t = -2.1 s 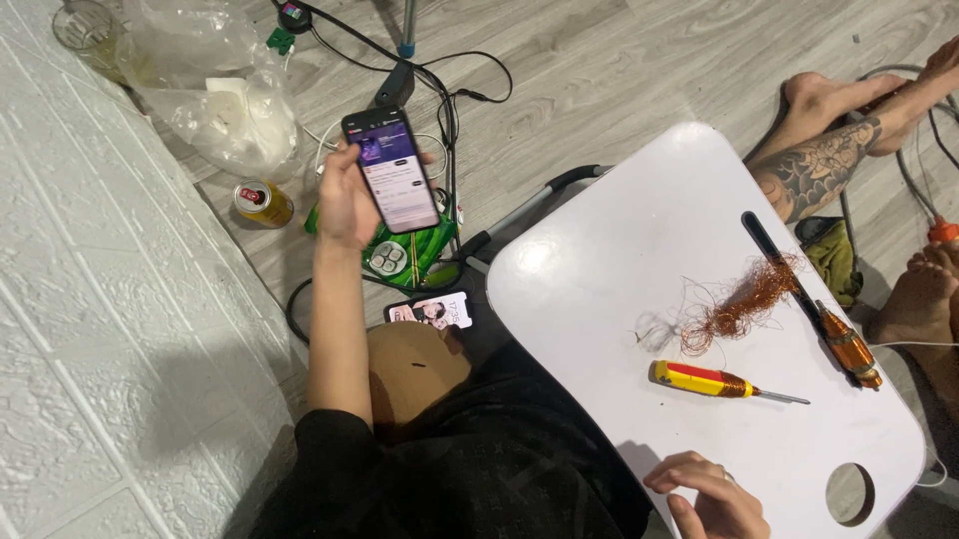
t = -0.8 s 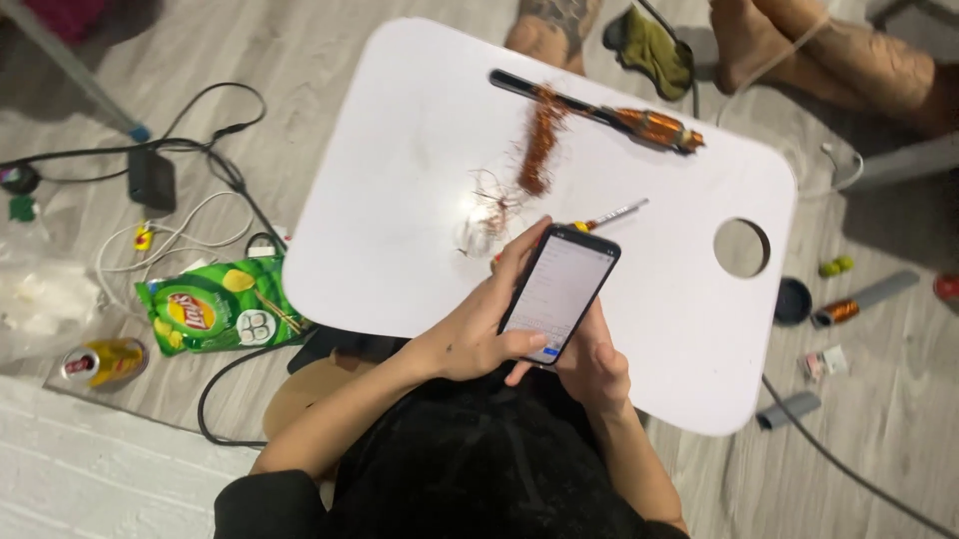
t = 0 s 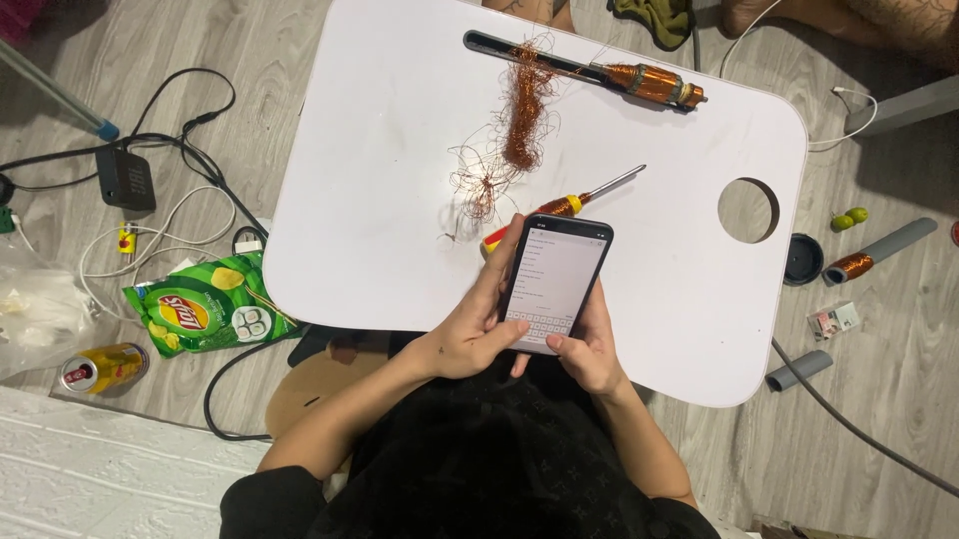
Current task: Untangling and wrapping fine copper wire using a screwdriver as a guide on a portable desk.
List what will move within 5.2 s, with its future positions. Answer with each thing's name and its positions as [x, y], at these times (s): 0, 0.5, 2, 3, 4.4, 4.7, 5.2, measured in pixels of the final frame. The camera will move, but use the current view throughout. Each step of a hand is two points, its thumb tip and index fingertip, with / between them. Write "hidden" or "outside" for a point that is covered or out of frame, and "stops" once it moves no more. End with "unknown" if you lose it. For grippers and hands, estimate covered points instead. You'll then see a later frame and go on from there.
left hand: [521, 319]/[515, 214] [532, 327]/[510, 218] [524, 339]/[514, 217] [517, 326]/[515, 218] [521, 343]/[518, 212] [528, 345]/[522, 214] [488, 490]/[503, 501]
right hand: [546, 344]/[559, 254] [528, 353]/[547, 271] [559, 350]/[574, 254] [548, 358]/[560, 260] [549, 366]/[553, 262] [554, 361]/[566, 262] [600, 338]/[576, 247]

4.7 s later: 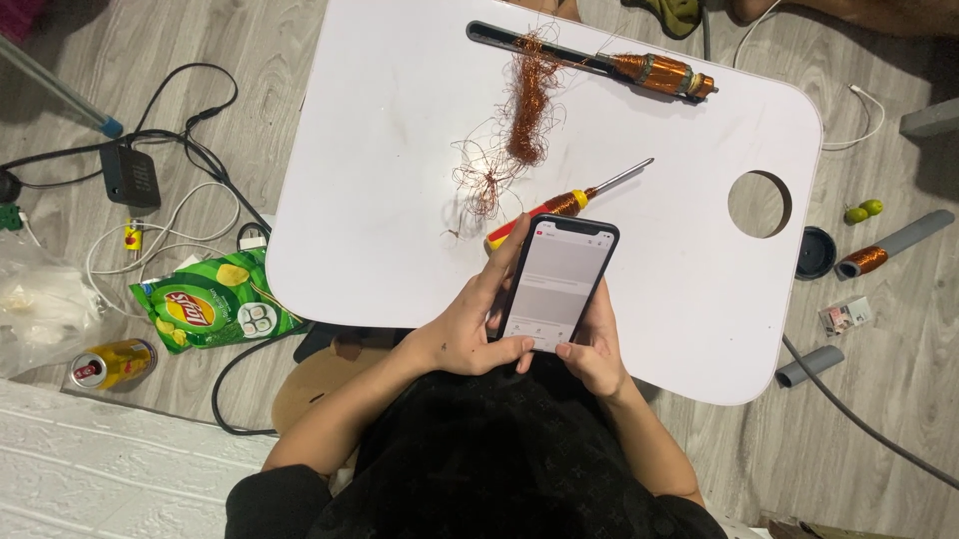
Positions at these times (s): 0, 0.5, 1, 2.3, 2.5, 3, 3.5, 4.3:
black smartphone: [557, 284] [577, 274] [571, 278] [586, 298] [576, 294] [568, 310] [458, 291] [179, 298]
left hand: [532, 341]/[528, 208] [488, 490]/[502, 502] outside [533, 294]/[552, 282] [544, 316]/[558, 274] [545, 344]/[554, 276] [495, 333]/[413, 208] [210, 287]/[135, 287]
right hand: [559, 357]/[574, 257] [606, 336]/[584, 242] [603, 339]/[576, 252] [624, 309]/[557, 298] [621, 319]/[556, 298] [618, 339]/[546, 307] [514, 418]/[450, 303] [772, 345]/[787, 245]

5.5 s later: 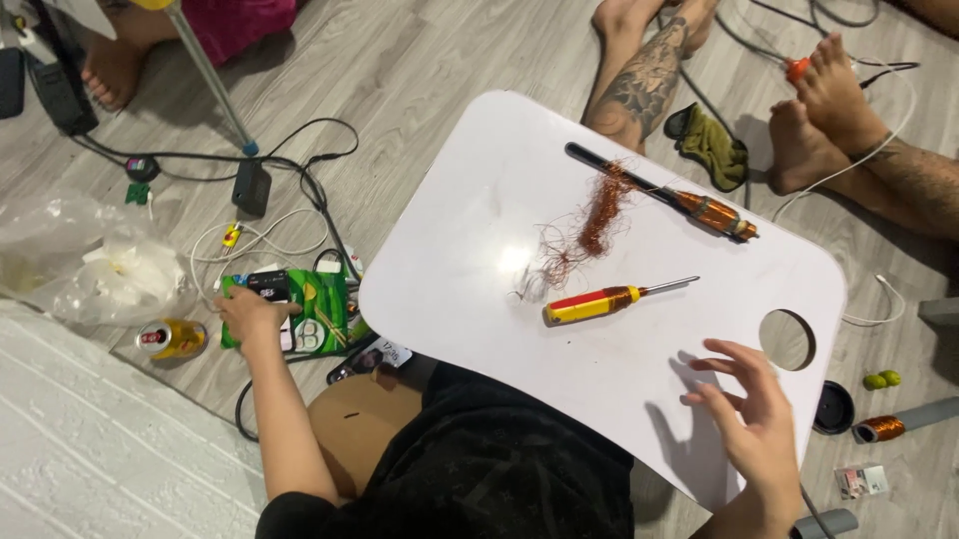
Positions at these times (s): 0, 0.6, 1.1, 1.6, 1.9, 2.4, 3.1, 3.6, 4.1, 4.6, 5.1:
black smartphone: [270, 304] [274, 312] [271, 311] [274, 306] [280, 307] [299, 303] [383, 287] stops
tangled copper wire bundle: [599, 220] [599, 220] [599, 220] [599, 220] [599, 220] [599, 220] [599, 220] [599, 220] [584, 174] [584, 177] [621, 187]
red and yellow screwdriver: [619, 298] [619, 298] [619, 298] [619, 298] [619, 298] [626, 295] [609, 306] [609, 310] [606, 322] stops
left hand: [295, 309]/[236, 296] [296, 315]/[233, 303] [292, 312]/[231, 301] [298, 312]/[242, 292] [300, 314]/[245, 286] [330, 213]/[296, 176] [593, 314]/[604, 294] [607, 321]/[601, 287] [565, 221]/[574, 176] [558, 196]/[593, 160] [602, 203]/[628, 156]
right hand: [699, 390]/[711, 346] [682, 399]/[690, 347] [662, 306]/[671, 261] [653, 308]/[644, 262] [654, 309]/[645, 268] [663, 296]/[660, 278] [657, 310]/[656, 307] [652, 315]/[654, 315] [647, 317]/[650, 316] [659, 315]/[660, 310] [671, 309]/[668, 307]

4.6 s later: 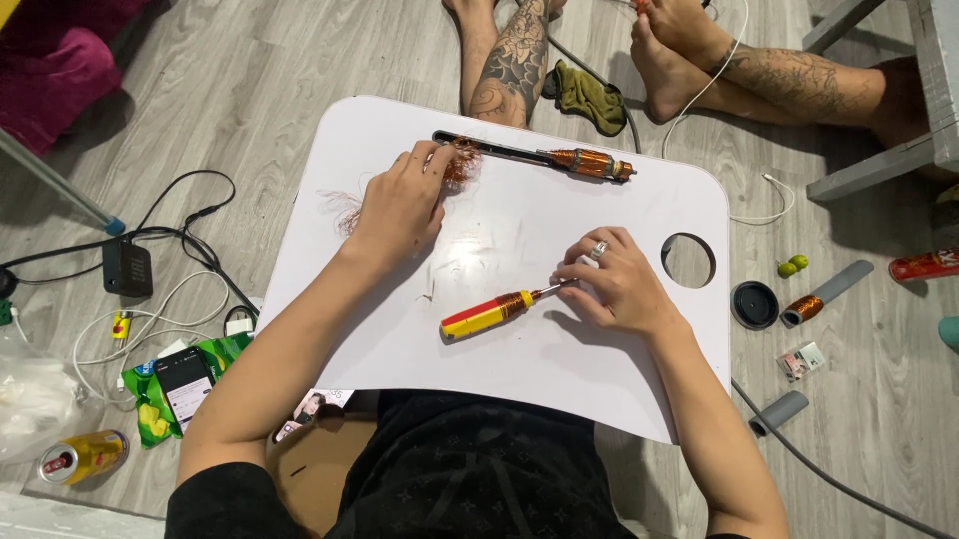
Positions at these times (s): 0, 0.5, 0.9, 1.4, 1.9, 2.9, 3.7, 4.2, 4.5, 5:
tangled copper wire bundle: [453, 169] [481, 174] [458, 135] [455, 199] [458, 201] [465, 205] [467, 213] [474, 224] [471, 223] [469, 232]
left hand: [432, 196]/[452, 152] [466, 195]/[472, 143] [450, 162]/[430, 94] [509, 222]/[511, 187] [490, 177]/[524, 205] [485, 192]/[515, 205] [486, 208]/[521, 217] [533, 292]/[532, 228] [531, 264]/[530, 222] [534, 261]/[530, 232]
right hand: [555, 288]/[559, 280] [565, 278]/[566, 274] [568, 277]/[563, 267] [552, 272]/[568, 240] [581, 244]/[583, 249] [560, 261]/[569, 243] [568, 263]/[570, 260] [574, 269]/[567, 268] [571, 265]/[566, 263] [555, 274]/[562, 269]

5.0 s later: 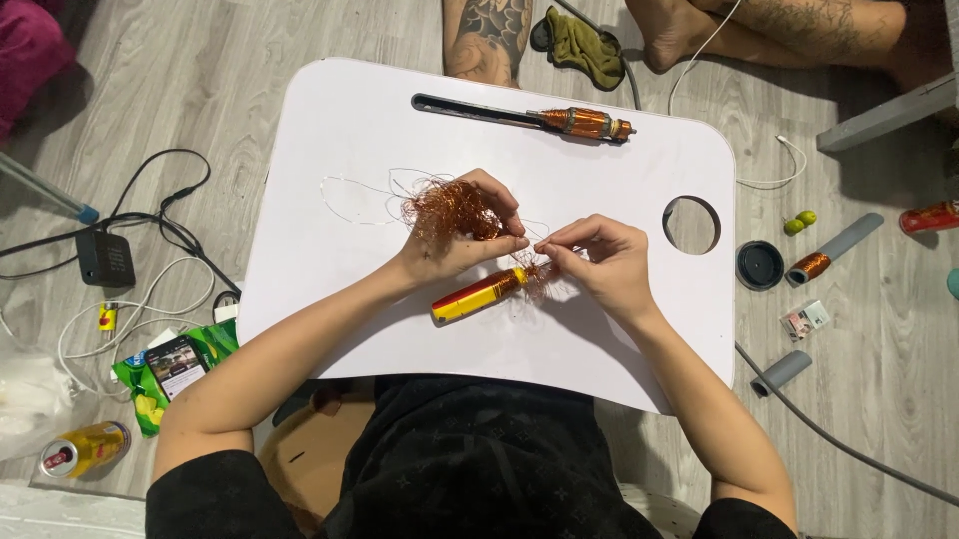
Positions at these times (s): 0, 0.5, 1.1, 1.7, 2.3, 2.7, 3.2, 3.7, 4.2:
tangled copper wire bundle: [454, 211] [456, 218] [455, 215] [470, 203] [484, 188] [488, 186] [492, 195] [489, 189] [480, 185]
left hand: [524, 238]/[518, 207] [523, 242]/[519, 217] [524, 238]/[520, 223] [528, 265]/[527, 163] [548, 274]/[556, 214] [523, 284]/[540, 172] [531, 286]/[546, 179] [534, 275]/[547, 179] [525, 263]/[538, 179]
right hand: [548, 250]/[555, 245] [543, 255]/[553, 251] [538, 262]/[547, 259] [565, 243]/[581, 243] [561, 249]/[582, 251] [551, 268]/[576, 267] [550, 273]/[570, 270] [550, 271]/[572, 264] [555, 256]/[568, 250]

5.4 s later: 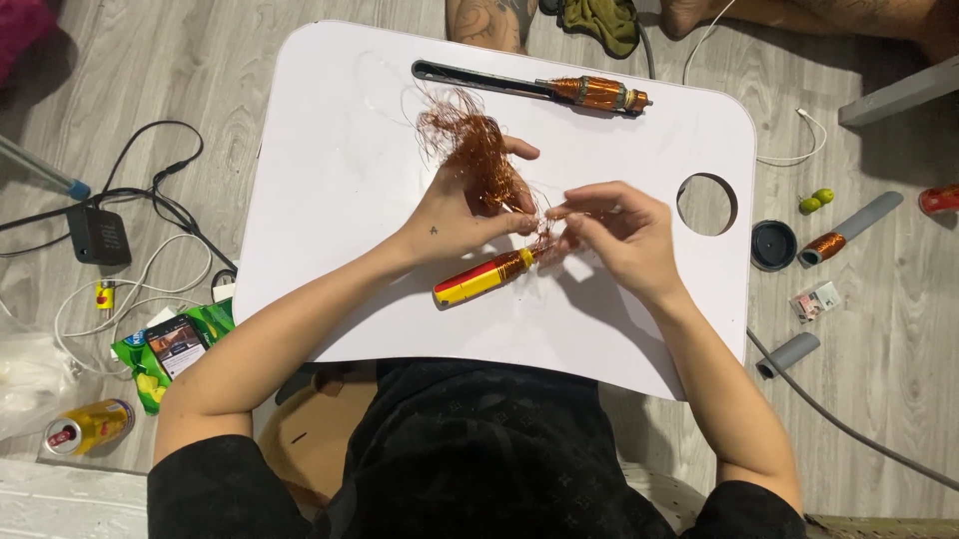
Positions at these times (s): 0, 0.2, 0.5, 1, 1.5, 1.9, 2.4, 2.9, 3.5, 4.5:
tangled copper wire bundle: [478, 150] [471, 144] [465, 146] [471, 163] [471, 187] [475, 191] [479, 202] [471, 188] [472, 169] [476, 176]
left hand: [536, 219]/[537, 155] [530, 211]/[526, 155] [528, 201]/[517, 162] [530, 210]/[517, 175] [534, 220]/[518, 191] [541, 223]/[525, 197] [539, 229]/[530, 201] [545, 227]/[533, 192] [541, 221]/[529, 184] [540, 224]/[527, 186]
right hand: [568, 220]/[569, 196] [596, 187]/[600, 170] [557, 223]/[556, 221] [546, 215]/[541, 217] [554, 223]/[558, 223] [558, 221]/[564, 227] [559, 223]/[564, 228] [554, 230]/[562, 229] [559, 231]/[567, 239] [555, 235]/[565, 240]

